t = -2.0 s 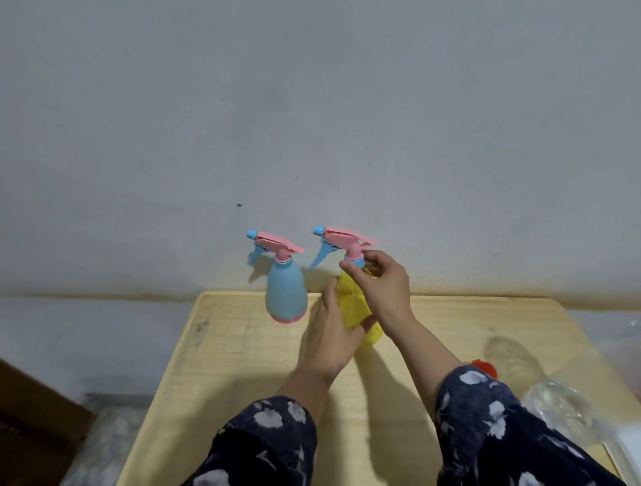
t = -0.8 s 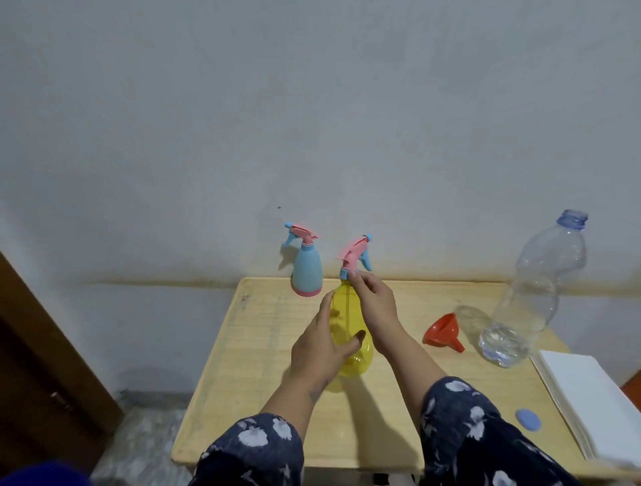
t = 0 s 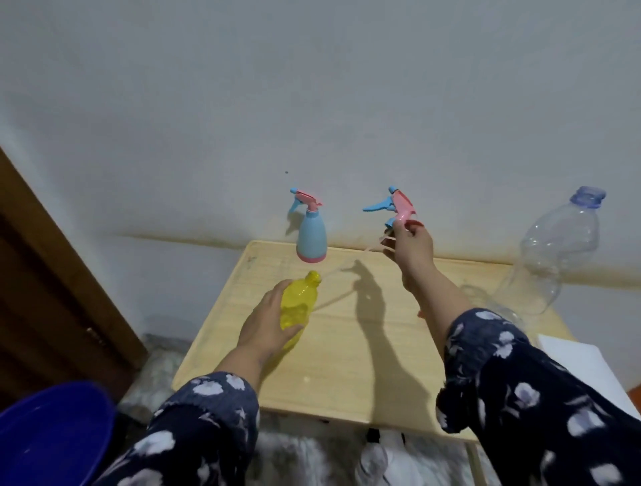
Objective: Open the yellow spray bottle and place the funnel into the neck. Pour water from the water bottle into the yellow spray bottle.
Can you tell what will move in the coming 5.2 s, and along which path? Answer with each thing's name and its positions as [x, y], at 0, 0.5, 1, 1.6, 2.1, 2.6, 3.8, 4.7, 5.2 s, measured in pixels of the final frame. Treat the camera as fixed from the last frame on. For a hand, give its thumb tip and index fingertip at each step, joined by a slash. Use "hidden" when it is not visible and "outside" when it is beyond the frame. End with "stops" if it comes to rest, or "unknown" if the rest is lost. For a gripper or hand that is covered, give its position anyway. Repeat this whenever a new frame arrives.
yellow spray bottle body: [297, 306] [307, 279] [331, 262] [338, 276] [341, 292] [338, 298] [336, 303] stops
pink and blue spray nozzle: [400, 205] [383, 297] [383, 309] stops
red funnel: [444, 307] [444, 307] [436, 298] [425, 287] [357, 225] [343, 249] [340, 257] stops
clear plastic water bottle: [548, 261] [548, 261] [548, 261] [548, 261] [548, 261] [548, 261] [540, 259] [444, 284] [482, 278]
left hand: [302, 324]/[290, 279] [319, 292]/[294, 254] [342, 274]/[315, 238] [349, 289]/[328, 253] [349, 308]/[326, 270] [350, 311]/[325, 273] [346, 318]/[319, 284] [346, 316]/[323, 280] [344, 318]/[326, 281]
right hand: [397, 219]/[391, 224] [389, 298]/[381, 313] [419, 294]/[434, 285] [408, 285]/[438, 275] [354, 222]/[380, 221] [333, 262]/[361, 244] [499, 283]/[564, 268] [459, 313]/[449, 249] [486, 294]/[454, 235]

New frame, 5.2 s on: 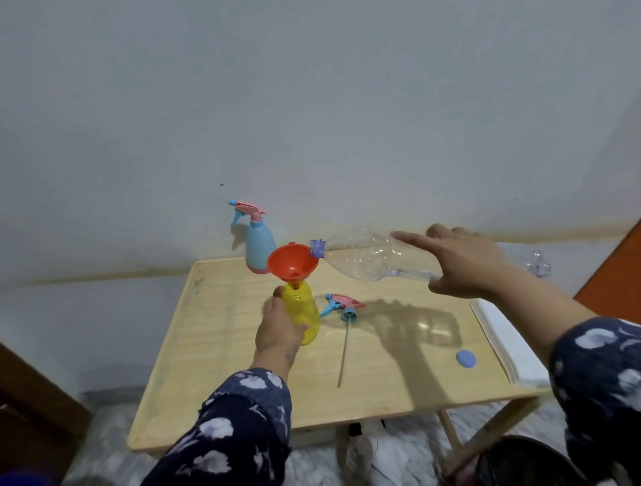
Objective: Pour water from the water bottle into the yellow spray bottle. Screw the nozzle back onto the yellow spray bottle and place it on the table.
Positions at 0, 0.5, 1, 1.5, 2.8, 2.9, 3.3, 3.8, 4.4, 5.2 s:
clear plastic water bottle: [426, 259] [423, 252] [423, 244] [426, 239] [397, 274] [395, 274] [426, 244] [435, 235] stops
right hand: [431, 271]/[395, 223] [428, 260]/[388, 216] [430, 251]/[388, 208] [432, 246]/[388, 204] [407, 301]/[392, 237] [402, 299]/[398, 237] [413, 271]/[442, 239] [408, 264]/[449, 238] [375, 310]/[426, 279] [273, 280]/[310, 240]

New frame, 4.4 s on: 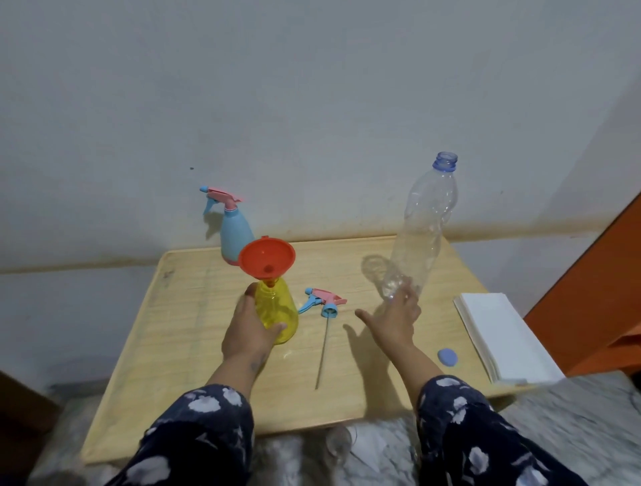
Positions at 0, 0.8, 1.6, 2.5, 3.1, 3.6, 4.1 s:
pink and blue spray nozzle: [324, 299] [324, 299] [324, 299] [324, 299] [324, 299] [321, 299] [322, 253]
red funnel: [266, 259] [258, 256] [245, 256] [326, 255] [341, 263] [323, 270] [323, 270]
left hand: [284, 321]/[253, 284] [283, 323]/[253, 282] [283, 322]/[251, 282] [282, 321]/[251, 282] [284, 321]/[252, 283] [292, 309]/[259, 280] [291, 313]/[261, 285]
right hand: [356, 308]/[410, 276] [244, 279]/[287, 233] [245, 276]/[285, 229] [322, 274]/[357, 246] [346, 266]/[360, 268] [325, 298]/[338, 287] [324, 260]/[333, 245]

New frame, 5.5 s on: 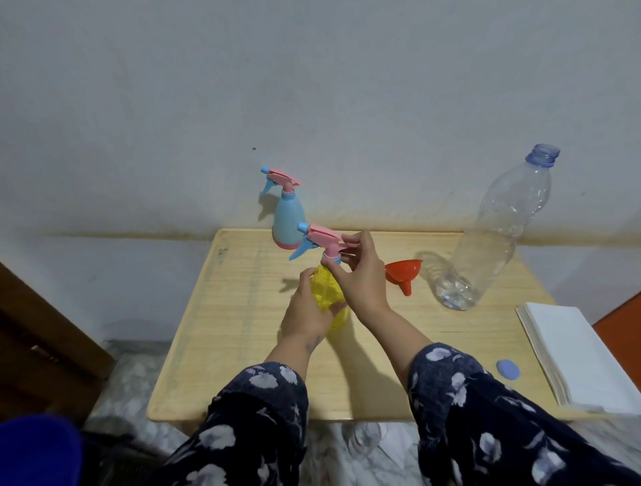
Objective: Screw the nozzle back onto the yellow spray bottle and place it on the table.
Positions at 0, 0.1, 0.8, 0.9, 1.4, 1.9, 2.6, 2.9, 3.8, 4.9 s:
yellow spray bottle body: [327, 291] [327, 292] [334, 295] [337, 295] [335, 292] [333, 297] [331, 299] [331, 316] outside outside
pink and blue spray nozzle: [324, 240] [323, 243] [342, 241] [352, 232] [350, 225] [349, 230] [348, 233] [353, 233] [464, 398] [398, 419]
left hand: [345, 299]/[317, 270] [344, 300]/[316, 270] [352, 301]/[327, 260] [358, 298]/[331, 258] [357, 295]/[327, 256] [356, 301]/[323, 261] [353, 303]/[317, 266] [353, 330]/[322, 273] [321, 397]/[320, 380] [304, 426]/[297, 408]
right hand: [322, 259]/[341, 244] [322, 262]/[340, 246] [332, 258]/[335, 208] [331, 248]/[337, 206] [338, 242]/[335, 208] [340, 251]/[334, 211] [328, 250]/[333, 216] [338, 253]/[344, 206] [449, 383]/[437, 375] [376, 400]/[362, 396]

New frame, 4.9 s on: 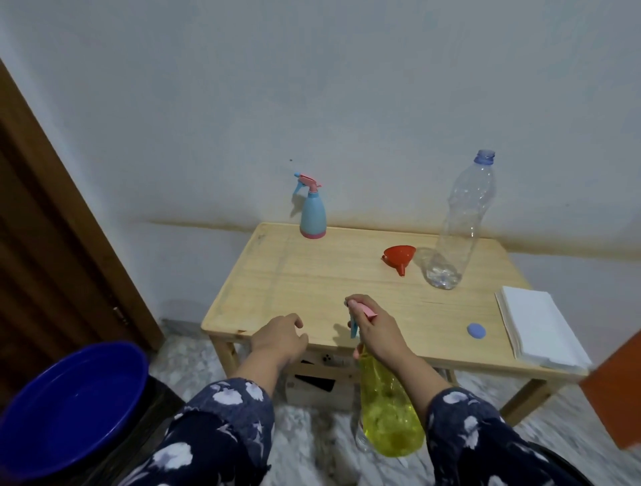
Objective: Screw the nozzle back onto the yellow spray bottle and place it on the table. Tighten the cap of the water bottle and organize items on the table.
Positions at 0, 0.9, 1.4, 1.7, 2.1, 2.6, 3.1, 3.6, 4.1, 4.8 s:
yellow spray bottle body: [388, 406] [334, 246] [350, 225] [354, 220] stops
pink and blue spray nozzle: [362, 312] [334, 179] [350, 176] [352, 180] stops
blue bottle cap: [476, 330] hidden hidden hidden hidden hidden hidden [483, 295] [495, 150] [485, 152]
left hand: [304, 328]/[301, 322] [341, 254]/[324, 234] [352, 233]/[343, 218] [356, 228]/[347, 218] [356, 230]/[347, 219] [353, 237]/[354, 229] [447, 224]/[432, 195] [482, 207]/[454, 179] stops
right hand: [349, 300]/[342, 303] [316, 217]/[347, 210] [348, 223]/[361, 212] [356, 220]/[362, 207] [358, 219]/[362, 206] [367, 232]/[374, 221] [450, 305]/[447, 300] [483, 295]/[482, 292] [499, 148]/[495, 138] [476, 148]/[481, 151]

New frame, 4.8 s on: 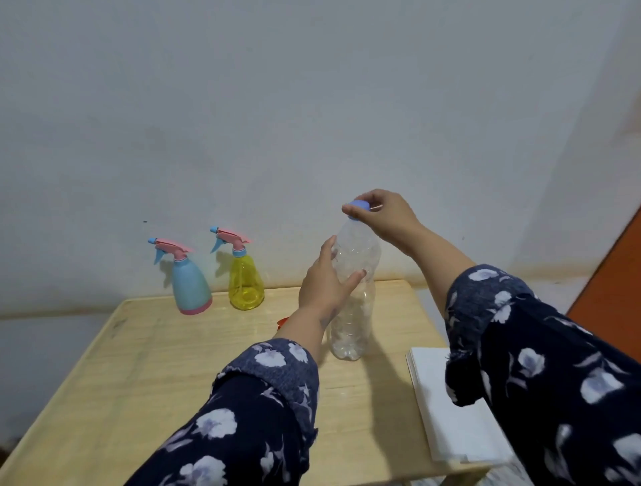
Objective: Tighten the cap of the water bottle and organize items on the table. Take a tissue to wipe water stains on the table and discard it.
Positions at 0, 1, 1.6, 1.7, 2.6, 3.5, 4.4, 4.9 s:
red funnel: [282, 323] [282, 323] [301, 335] [302, 328] [354, 286] stops
clear plastic water bottle: [354, 281] [355, 279] [362, 281] [363, 279] [398, 229] [391, 230] stops
blue bottle cap: [359, 206] [359, 212] [361, 213] [362, 212] [405, 173] stops
white tissue sheet: [456, 416] [456, 416] [456, 416] [456, 416] [456, 416] [456, 416] [447, 393] [472, 383]
left hand: [366, 271]/[335, 236] [340, 309]/[317, 253] [302, 331]/[318, 324] [299, 328]/[315, 318] [363, 291]/[353, 275] [363, 308]/[348, 288] [432, 412]/[424, 377] [466, 429]/[435, 376]
right hand: [343, 206]/[354, 206] [340, 247]/[368, 221] [330, 331]/[373, 295] [330, 329]/[374, 294] [377, 275]/[409, 247] [396, 306]/[405, 287] [472, 415]/[470, 417] [515, 408]/[518, 382]

